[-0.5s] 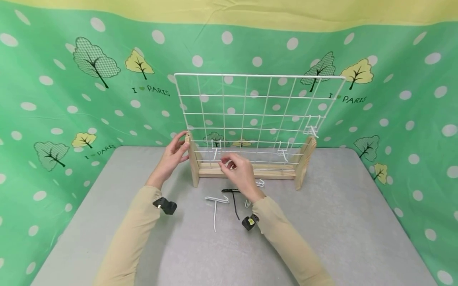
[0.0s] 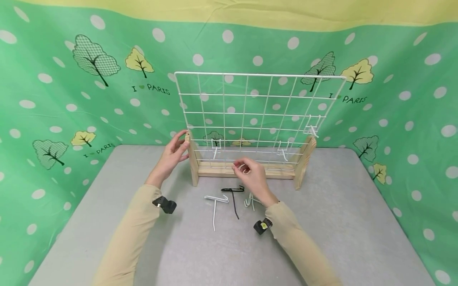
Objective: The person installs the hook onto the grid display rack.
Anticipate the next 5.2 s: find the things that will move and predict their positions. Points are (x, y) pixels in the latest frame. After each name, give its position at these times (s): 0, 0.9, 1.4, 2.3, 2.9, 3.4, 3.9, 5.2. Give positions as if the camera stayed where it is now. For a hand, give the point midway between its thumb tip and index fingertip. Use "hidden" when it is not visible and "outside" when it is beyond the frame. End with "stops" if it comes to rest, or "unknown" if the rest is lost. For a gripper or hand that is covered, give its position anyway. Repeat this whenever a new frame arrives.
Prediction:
short white wire hook: (250, 202) (250, 202) (250, 202) (249, 200) (246, 194) (243, 191) (238, 184) (220, 151)
right hand: (231, 167) (254, 182) (256, 198) (250, 198) (247, 195) (245, 193) (241, 184) (223, 150)

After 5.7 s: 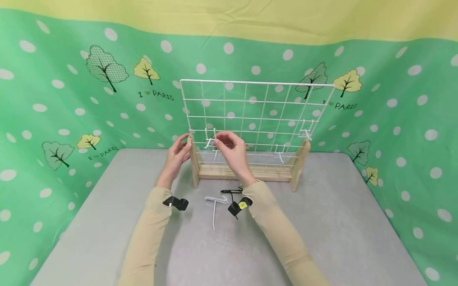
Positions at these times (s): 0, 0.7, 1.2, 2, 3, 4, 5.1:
short white wire hook: (210, 139) (196, 125) (195, 122) (195, 125) stops
right hand: (212, 138) (198, 125) (196, 123) (205, 147) (226, 172) (231, 193) (230, 203)

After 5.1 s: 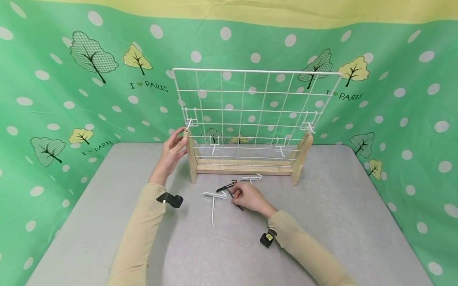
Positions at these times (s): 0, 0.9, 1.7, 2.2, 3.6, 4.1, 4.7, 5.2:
black wire hook: (228, 190) (232, 184) (236, 191) (239, 186) (246, 159) (247, 154) (248, 154) (247, 158)
right hand: (229, 200) (237, 191) (241, 191) (245, 187) (252, 160) (252, 156) (251, 155) (245, 161)

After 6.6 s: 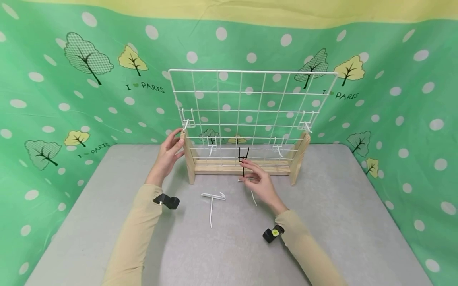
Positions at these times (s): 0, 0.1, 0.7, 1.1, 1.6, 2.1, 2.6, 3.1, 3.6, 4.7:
long white wire hook: (251, 190) (251, 190) (251, 190) (251, 190) (249, 185) (247, 185) (246, 185) (250, 190) (253, 194) (260, 187)
right hand: (239, 173) (241, 173) (252, 176) (251, 184) (247, 192) (247, 193) (253, 196) (259, 192) (261, 191) (268, 183)

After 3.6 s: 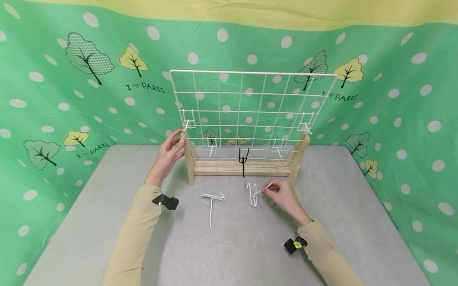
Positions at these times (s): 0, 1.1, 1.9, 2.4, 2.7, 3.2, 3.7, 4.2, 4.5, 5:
long white wire hook: (255, 194) (262, 186) (265, 171) (269, 155) (273, 143) (275, 127) (277, 107) (276, 106) (275, 109) (273, 110)
right hand: (261, 192) (268, 184) (274, 169) (279, 155) (285, 143) (292, 124) (293, 104) (283, 109) (279, 116) (273, 123)

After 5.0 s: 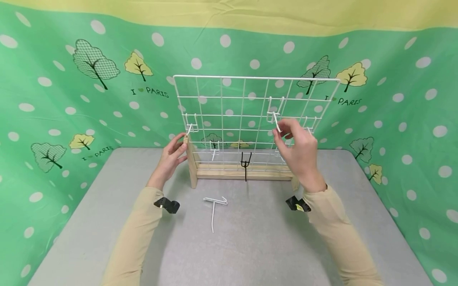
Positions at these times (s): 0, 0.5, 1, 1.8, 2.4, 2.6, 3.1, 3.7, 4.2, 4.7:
right hand: (275, 127) (274, 136) (263, 157) (241, 179) (226, 192) (224, 194) (219, 200) (216, 211) (219, 205) (217, 212)

